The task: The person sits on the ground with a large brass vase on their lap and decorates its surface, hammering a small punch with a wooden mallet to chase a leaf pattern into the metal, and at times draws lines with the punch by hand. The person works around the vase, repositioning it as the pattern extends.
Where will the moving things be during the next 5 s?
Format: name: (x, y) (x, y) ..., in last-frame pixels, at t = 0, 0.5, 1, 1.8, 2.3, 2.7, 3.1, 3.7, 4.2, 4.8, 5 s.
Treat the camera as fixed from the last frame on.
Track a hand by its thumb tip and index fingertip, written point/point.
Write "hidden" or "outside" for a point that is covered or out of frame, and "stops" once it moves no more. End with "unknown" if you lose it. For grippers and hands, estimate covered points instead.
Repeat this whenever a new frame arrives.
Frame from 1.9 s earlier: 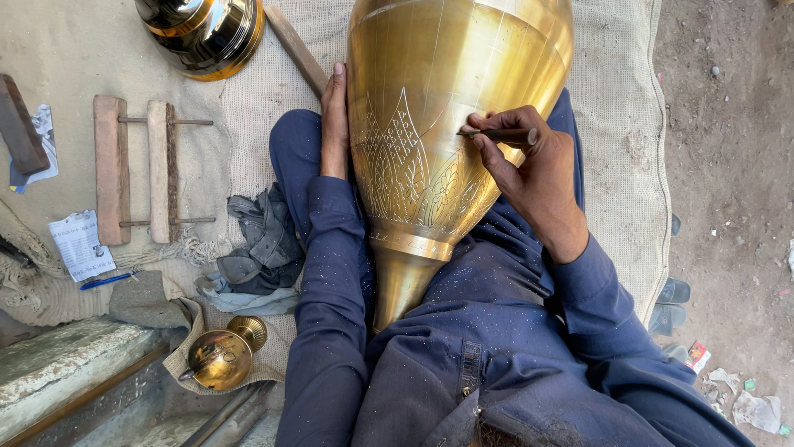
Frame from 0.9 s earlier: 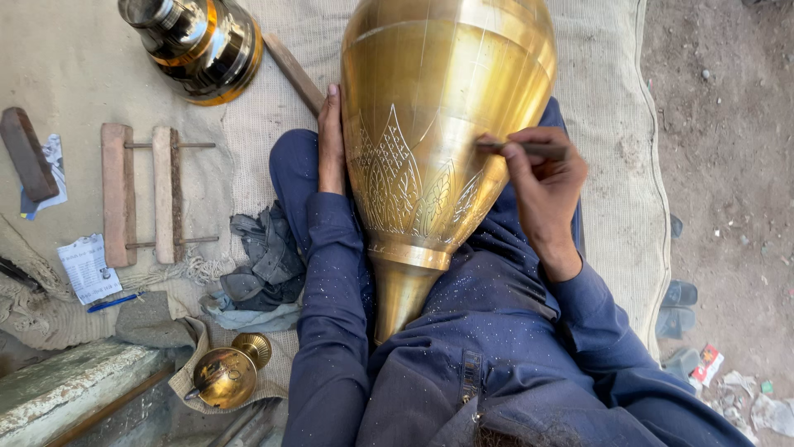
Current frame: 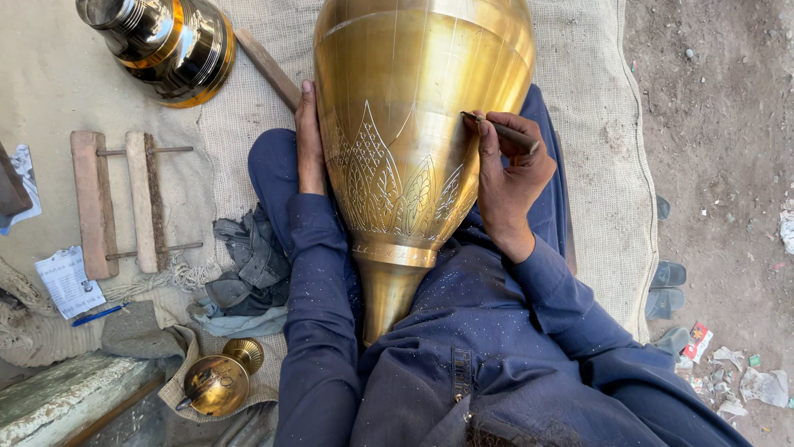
small metal punch: (501, 130) (497, 141) (529, 126) (489, 154) (486, 158) (476, 168) (475, 170) (466, 175) (465, 176) (479, 166) (489, 174)
left hand: (302, 84)/(335, 83) (303, 83)/(334, 84) (303, 80)/(333, 76) (302, 82)/(335, 78) (303, 83)/(338, 88) (302, 85)/(337, 86) (302, 85)/(332, 84) (303, 84)/(337, 83) (303, 82)/(335, 82) (300, 83)/(330, 79) (301, 88)/(318, 81)
right hand: (484, 126)/(492, 117) (477, 137)/(480, 129) (507, 127)/(513, 115) (470, 141)/(478, 144) (466, 143)/(473, 146) (455, 154)/(465, 156) (455, 155)/(463, 157) (448, 163)/(458, 166) (444, 164)/(454, 169) (456, 154)/(465, 158) (470, 161)/(474, 165)

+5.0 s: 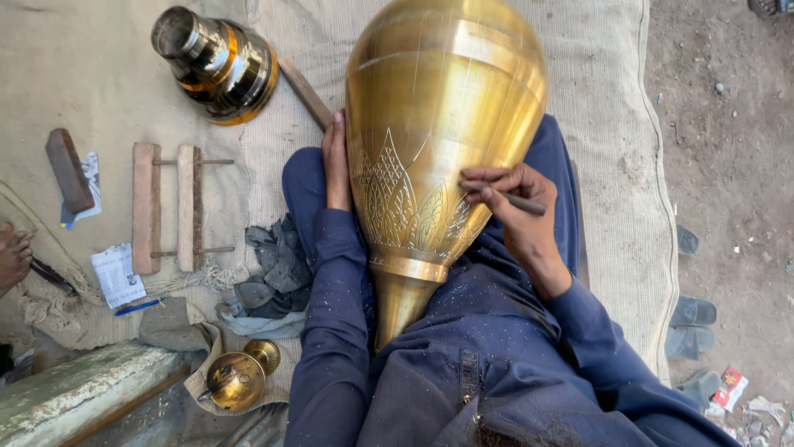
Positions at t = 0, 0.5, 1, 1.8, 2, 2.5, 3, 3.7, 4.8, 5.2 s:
small metal punch: (505, 197) (462, 227) (364, 161) (405, 120) (411, 110) (424, 102) (425, 105) (423, 107) (424, 116) (423, 122)
long dark wooden mallet stick: (583, 248) (583, 248) (578, 234) (638, 147) (590, 142) (592, 23) (556, 23) (583, 41) (552, 36) (564, 47)
left hand: (334, 110)/(350, 104) (441, 236)/(439, 226) (380, 168)/(362, 150) (420, 128)/(404, 103) (423, 121)/(409, 78) (435, 114)/(422, 69) (438, 118)/(426, 75) (437, 120)/(424, 77) (437, 126)/(421, 88) (436, 130)/(418, 93)
right hand: (487, 184)/(491, 188) (471, 249)/(476, 244) (571, 232)/(587, 225) (591, 185)/(625, 160) (571, 173)/(584, 115) (551, 83)/(536, 11) (531, 92)/(517, 13) (523, 96)/(504, 33) (512, 94)/(490, 29) (511, 103)/(487, 40)

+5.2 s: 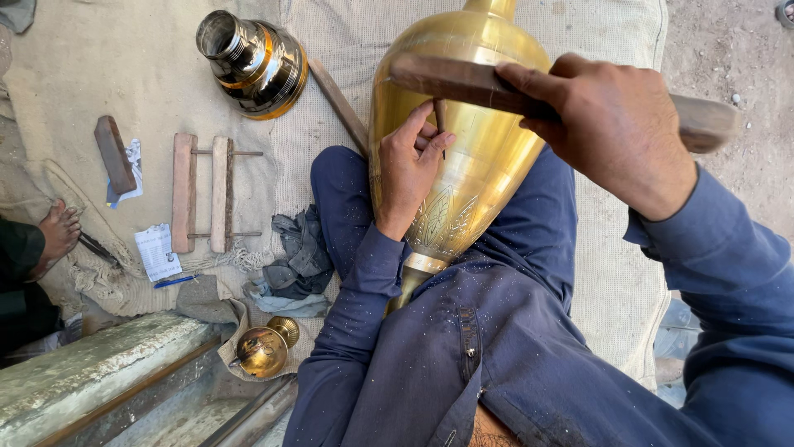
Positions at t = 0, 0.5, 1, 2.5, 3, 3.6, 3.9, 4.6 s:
small metal punch: (440, 125) (440, 127) (439, 127) (439, 140) (438, 146) (436, 156) stops
long dark wooden mallet stick: (564, 99) (532, 82) (543, 103) (518, 101) (538, 127) (514, 114) (529, 129) (557, 148)
left hand: (453, 134)/(438, 99) (453, 137)/(438, 104) (452, 137)/(437, 104) (452, 151)/(434, 120) (451, 153)/(434, 124) (448, 164)/(434, 137) stops
right hand: (523, 118)/(505, 61) (520, 121)/(502, 64) (519, 118)/(502, 56) (507, 138)/(492, 80) (506, 147)/(489, 85) (507, 155)/(492, 83) (507, 155)/(492, 90) (518, 164)/(495, 100)

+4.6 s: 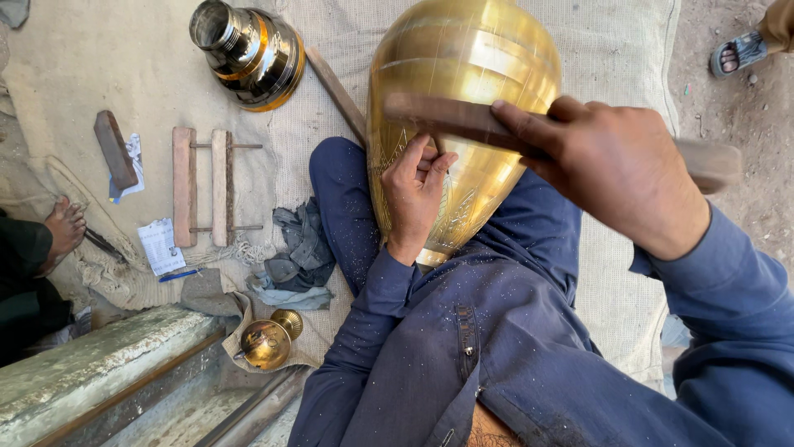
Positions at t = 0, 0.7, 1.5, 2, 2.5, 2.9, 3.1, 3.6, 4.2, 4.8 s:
small metal punch: (440, 149) (470, 116) (502, 114) (503, 119) (503, 123) (502, 125) (502, 128) (502, 133) (501, 137) (502, 140)
long dark wooden mallet stick: (561, 135) (556, 193) (615, 145) (610, 156) (621, 150) (609, 159) (603, 165) (618, 160) (593, 180) (584, 187)
left hand: (452, 154)/(435, 123) (476, 129)/(471, 90) (499, 135)/(515, 90) (501, 139)/(517, 96) (500, 143)/(519, 99) (499, 144)/(518, 102) (498, 147)/(519, 106) (495, 155)/(519, 111) (494, 156)/(518, 116) (493, 159)/(519, 120)
right hand: (520, 153)/(496, 86) (525, 212)/(548, 193) (585, 160)/(602, 136) (583, 169)/(607, 149) (587, 168)/(608, 151) (577, 174)/(598, 159) (574, 180)/(594, 167) (577, 177)/(601, 167) (566, 192)/(586, 183) (569, 199)/(591, 191)

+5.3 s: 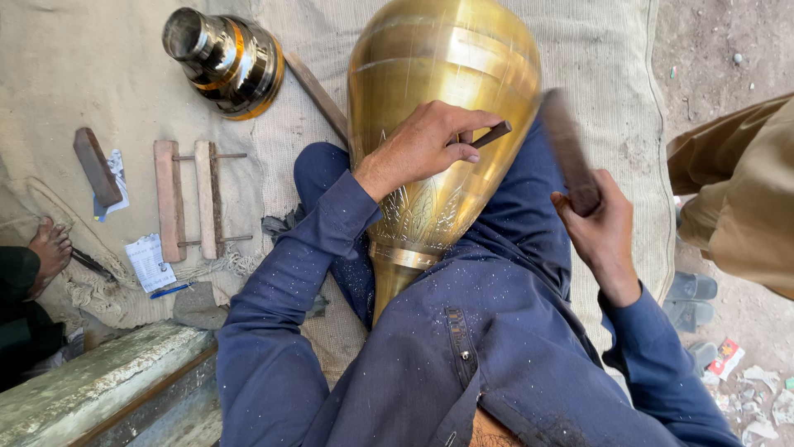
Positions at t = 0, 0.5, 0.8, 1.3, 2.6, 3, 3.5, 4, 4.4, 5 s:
small metal punch: (485, 139) (484, 142) (486, 146) (484, 150) (480, 158) (479, 162) (460, 136) (408, 124) (410, 119) (414, 117)
long dark wooden mallet stick: (581, 186) (598, 184) (568, 197) (577, 197) (588, 200) (578, 205) (581, 198) (554, 156) (500, 73) (482, 56)
left hand: (478, 157)/(503, 117) (476, 165)/(499, 125) (478, 163)/(504, 127) (478, 168)/(506, 131) (474, 174)/(501, 139) (471, 178)/(499, 146) (459, 153)/(472, 116) (422, 133)/(401, 97) (423, 126)/(404, 94) (429, 126)/(408, 95)
right hand: (554, 193)/(575, 185) (557, 197)/(582, 192) (554, 200)/(577, 192) (558, 203)/(580, 197) (560, 202)/(580, 194) (557, 206)/(580, 200) (546, 204)/(565, 196) (545, 174)/(568, 119) (499, 106)/(465, 47) (477, 90)/(437, 41)

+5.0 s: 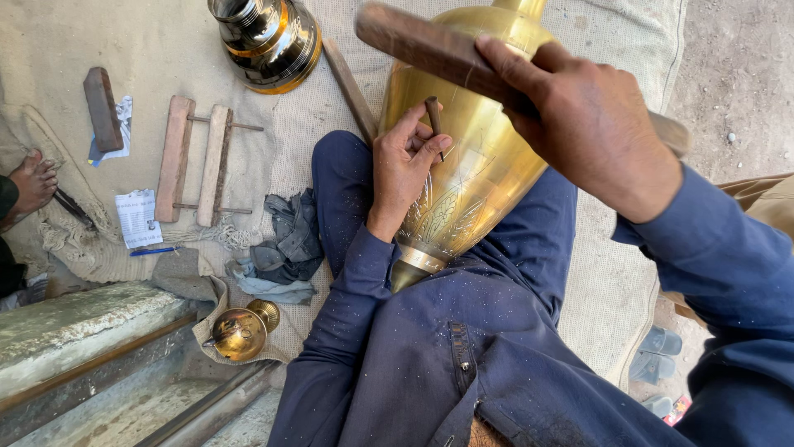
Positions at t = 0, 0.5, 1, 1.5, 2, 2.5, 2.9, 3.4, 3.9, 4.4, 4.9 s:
small metal punch: (437, 127) (435, 134) (435, 135) (437, 143) (438, 146) (439, 146) (439, 147) (437, 150) (439, 156) stops
long dark wooden mallet stick: (524, 81) (560, 108) (523, 98) (557, 128) (564, 126) (535, 113) (544, 121) (525, 118) (560, 143) (549, 135) (533, 134)
left hand: (450, 139)/(436, 104) (449, 143)/(433, 109) (447, 147)/(435, 113) (448, 149)/(433, 114) (450, 154)/(438, 124) (450, 158)/(440, 127) (451, 159)/(437, 128) (450, 162)/(438, 133) (449, 163)/(437, 134) (449, 166)/(436, 134) (451, 171)/(438, 142)
right hand: (512, 112)/(485, 57) (505, 117)/(484, 62) (510, 124)/(492, 65) (516, 141)/(494, 83) (517, 141)/(498, 88) (520, 142)/(498, 81) (516, 144)/(495, 84) (517, 150)/(497, 96) (521, 158)/(495, 98) (515, 161)/(498, 100) (521, 169)/(503, 114)

